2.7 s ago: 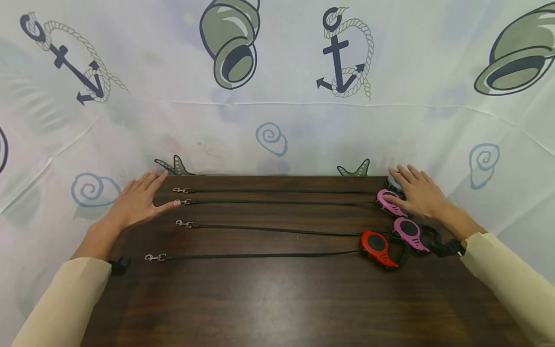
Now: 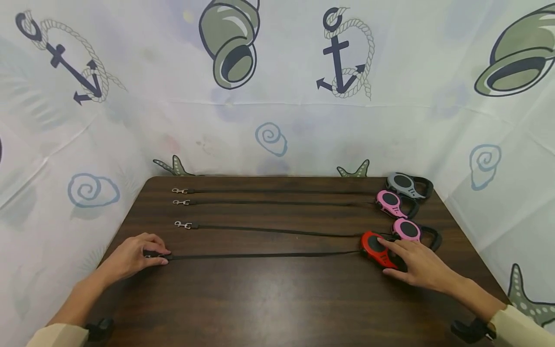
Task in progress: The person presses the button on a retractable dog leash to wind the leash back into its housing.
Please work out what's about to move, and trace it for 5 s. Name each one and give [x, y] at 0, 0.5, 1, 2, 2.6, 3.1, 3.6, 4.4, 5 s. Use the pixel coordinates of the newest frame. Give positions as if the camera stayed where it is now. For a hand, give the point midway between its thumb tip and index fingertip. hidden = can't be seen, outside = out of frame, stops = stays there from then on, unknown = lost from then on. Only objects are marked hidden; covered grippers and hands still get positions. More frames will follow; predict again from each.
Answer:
red retractable dog leash: [378, 249] [378, 248] [377, 248] [383, 240] [388, 241] [394, 233] [399, 218] [394, 208] [392, 205]
left hand: [163, 258] [162, 258] [161, 258] [161, 252] [164, 246] [162, 230] [165, 217] [162, 209] [161, 208]
right hand: [372, 256] [371, 256] [372, 254] [381, 237] [389, 230] [396, 218] [402, 203] [398, 192] [394, 190]

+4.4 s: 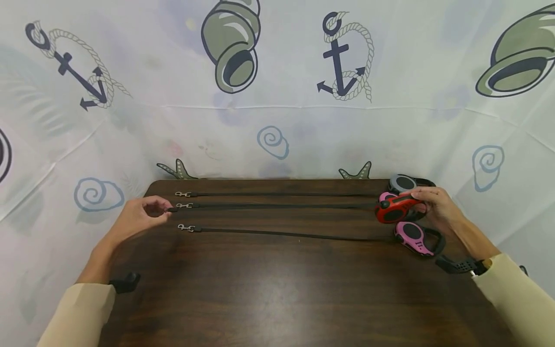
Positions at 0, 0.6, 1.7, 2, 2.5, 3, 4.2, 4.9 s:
red retractable dog leash: [396, 209] [394, 206] [381, 208] [378, 209] [371, 209] [364, 212] [343, 219] [329, 221]
left hand: [165, 211] [164, 211] [173, 210] [179, 208] [186, 207] [196, 213] [205, 214] [211, 215]
right hand: [400, 193] [396, 191] [380, 197] [378, 197] [373, 198] [366, 201] [344, 209] [331, 210]

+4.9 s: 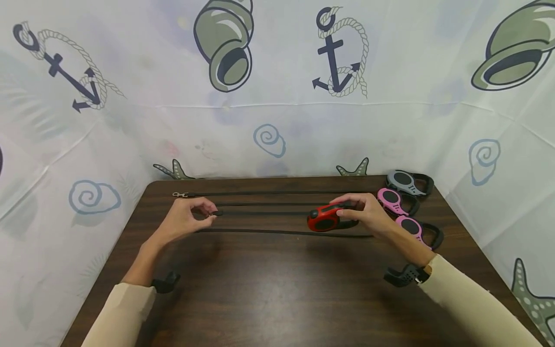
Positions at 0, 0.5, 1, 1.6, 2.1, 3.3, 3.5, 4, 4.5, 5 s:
red retractable dog leash: [326, 219] [321, 220] [316, 220] [309, 221] [303, 223] [289, 225] [288, 226] [287, 226] [289, 227] [283, 235]
left hand: [208, 215] [214, 217] [220, 218] [228, 221] [239, 221] [251, 221] [253, 222] [256, 222] [262, 224] [266, 234]
right hand: [328, 208] [322, 209] [318, 209] [310, 210] [305, 212] [289, 215] [289, 216] [288, 215] [290, 216] [282, 225]

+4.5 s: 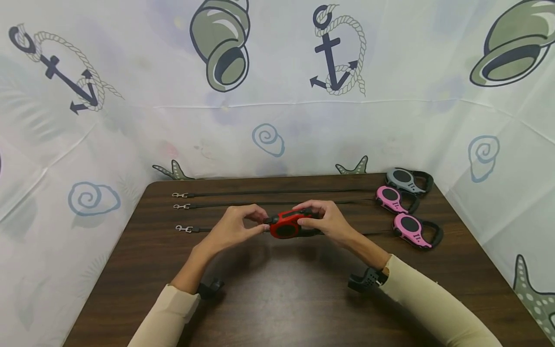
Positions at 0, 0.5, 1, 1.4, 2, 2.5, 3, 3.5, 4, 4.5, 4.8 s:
red retractable dog leash: [288, 227] [282, 234] [273, 245] [266, 248] [260, 249] stops
left hand: [261, 224] [265, 234] [258, 241] [251, 242] [245, 243] [243, 244] [241, 244] [235, 238] [222, 230] [210, 225] [204, 224]
right hand: [289, 215] [281, 224] [272, 231] [266, 234] [268, 237] [269, 238] [268, 238] [275, 239] [297, 230] [325, 223] [341, 224]

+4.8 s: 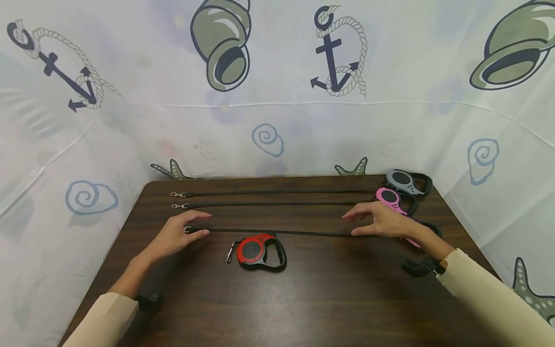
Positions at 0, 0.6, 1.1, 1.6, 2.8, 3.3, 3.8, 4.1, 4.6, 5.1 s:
pink retractable dog leash: [413, 234] [413, 234] [413, 234] [410, 231] [410, 231] [410, 231] [411, 231] [411, 229] [412, 224] [406, 217]
left hand: [202, 224] [189, 224] [186, 225] [184, 228] [186, 229] [186, 230] [185, 229] [184, 227] [182, 223] [178, 220]
right hand: [340, 225] [373, 225] [397, 231] [410, 237] [407, 240] [406, 239] [406, 238] [407, 235] [406, 228] [404, 216]

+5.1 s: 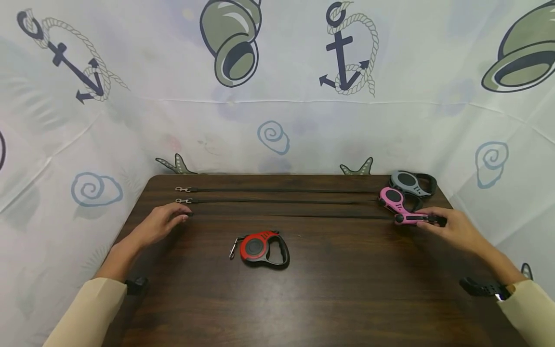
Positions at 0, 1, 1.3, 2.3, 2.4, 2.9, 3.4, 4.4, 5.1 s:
pink retractable dog leash: [414, 219] [415, 219] [415, 217] [408, 212] [408, 212] [400, 210] [395, 209] [379, 211] [369, 210]
left hand: [183, 215] [177, 214] [174, 212] [168, 210] [170, 212] [173, 211] [176, 210] [184, 208] [191, 206]
right hand: [409, 218] [417, 203] [416, 203] [411, 201] [409, 200] [402, 197] [394, 197] [382, 200] [369, 199]

